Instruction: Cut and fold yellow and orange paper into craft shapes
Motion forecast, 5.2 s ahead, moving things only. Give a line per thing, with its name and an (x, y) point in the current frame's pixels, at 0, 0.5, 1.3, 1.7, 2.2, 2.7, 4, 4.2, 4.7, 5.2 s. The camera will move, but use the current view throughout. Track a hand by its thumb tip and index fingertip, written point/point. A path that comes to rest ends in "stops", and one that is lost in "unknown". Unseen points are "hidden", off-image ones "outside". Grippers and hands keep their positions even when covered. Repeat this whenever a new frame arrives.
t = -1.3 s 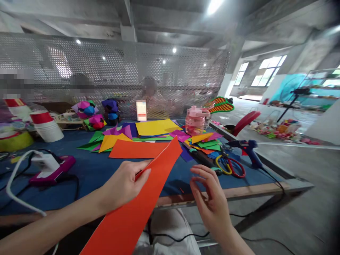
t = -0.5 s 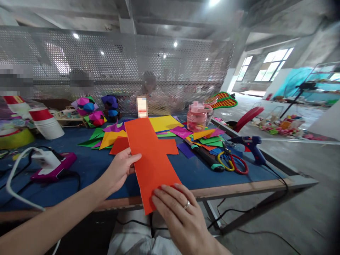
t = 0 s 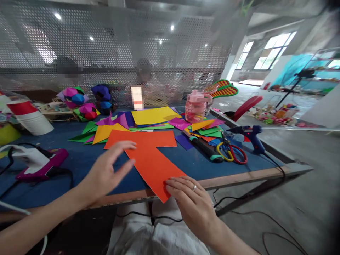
orange paper strip: (151, 164) (148, 160) (145, 158) (145, 152) (145, 153) (144, 153) (148, 153) stops
left hand: (133, 161)/(133, 148) (147, 184)/(161, 176) (147, 178)/(152, 180) (151, 166)/(149, 160) (153, 181)/(168, 175) (153, 177)/(166, 173) (144, 180)/(164, 173) (143, 182)/(164, 173) unknown
right hand: (175, 192)/(165, 190) (171, 188)/(166, 183) (170, 180)/(171, 182) (172, 164)/(173, 164) (172, 164)/(171, 159) (173, 166)/(171, 160) (179, 175)/(185, 178) (181, 174)/(184, 178) (181, 174)/(184, 178) (184, 173)/(184, 174)

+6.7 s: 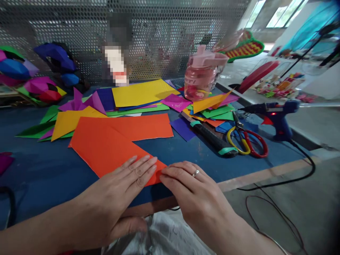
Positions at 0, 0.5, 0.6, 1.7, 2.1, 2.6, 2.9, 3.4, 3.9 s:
orange paper strip: (110, 154) (109, 154) (109, 154) (118, 157) (118, 157) (116, 156) (116, 157) (114, 160) (116, 160)
left hand: (147, 222)/(158, 172) (150, 229)/(156, 171) (150, 229)/(156, 170) (136, 217)/(148, 186) (132, 217)/(151, 185) (133, 218)/(150, 185) (123, 217)/(141, 187) (100, 215)/(125, 192) (95, 219)/(123, 193)
right hand: (172, 185)/(157, 180) (167, 195)/(152, 183) (167, 195)/(152, 183) (166, 193)/(151, 184) (166, 195)/(151, 183) (164, 195)/(149, 184) (170, 193)/(151, 183) (172, 193)/(149, 182) (169, 196)/(149, 184)

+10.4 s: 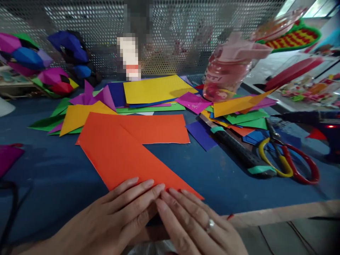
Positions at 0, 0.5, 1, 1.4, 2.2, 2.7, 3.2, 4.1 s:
orange paper strip: (126, 164) (131, 166) (121, 167) (119, 167) (125, 167) (127, 167) (123, 173) (137, 176)
left hand: (140, 232)/(162, 205) (110, 241)/(133, 204) (104, 227)/(126, 203) (122, 193)/(132, 192) (130, 186)/(128, 194) (126, 185)/(123, 199) outside outside/(129, 224)
right hand: (171, 237)/(162, 207) (169, 225)/(157, 203) (165, 222)/(154, 203) (166, 219)/(153, 203) (167, 228)/(154, 204) (170, 232)/(156, 205) (168, 232)/(155, 205) outside/(164, 238)

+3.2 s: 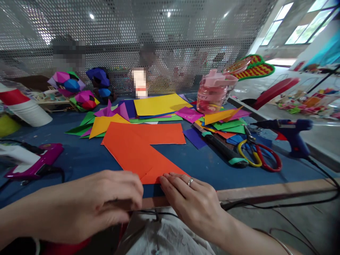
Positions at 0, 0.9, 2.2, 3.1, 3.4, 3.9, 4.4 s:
orange paper strip: (140, 157) (149, 161) (145, 152) (145, 150) (146, 150) (145, 147) (148, 145)
left hand: (132, 206)/(136, 209) (130, 203)/(144, 191) (140, 172)/(136, 180) (139, 168)/(127, 177) (138, 168)/(130, 180) (142, 171)/(154, 176) (157, 159)/(166, 160)
right hand: (169, 190)/(161, 180) (183, 216)/(167, 202) (166, 165)/(167, 170) (158, 155)/(167, 155) (157, 156)/(166, 151) (162, 156)/(168, 151) (160, 176)/(162, 170)

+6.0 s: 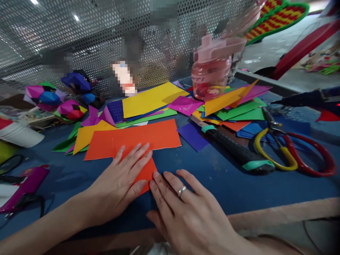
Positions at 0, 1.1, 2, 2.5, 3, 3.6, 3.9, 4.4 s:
orange paper strip: (134, 163) (126, 168) (126, 165) (129, 166) (128, 170) (125, 174) (133, 174) (121, 191)
black and teal utility knife: (232, 147) (232, 147) (232, 147) (232, 147) (232, 147) (232, 147) (232, 147) (239, 140)
left hand: (143, 180)/(154, 155) (98, 240)/(118, 211) (111, 221)/(128, 199) (110, 220)/(126, 197) unknown
right hand: (150, 207)/(150, 182) (146, 212)/(147, 184) (128, 227)/(133, 193) (143, 216)/(146, 189) (169, 206)/(162, 186) (277, 141)/(283, 134) (260, 142)/(260, 127) (248, 151)/(235, 130)

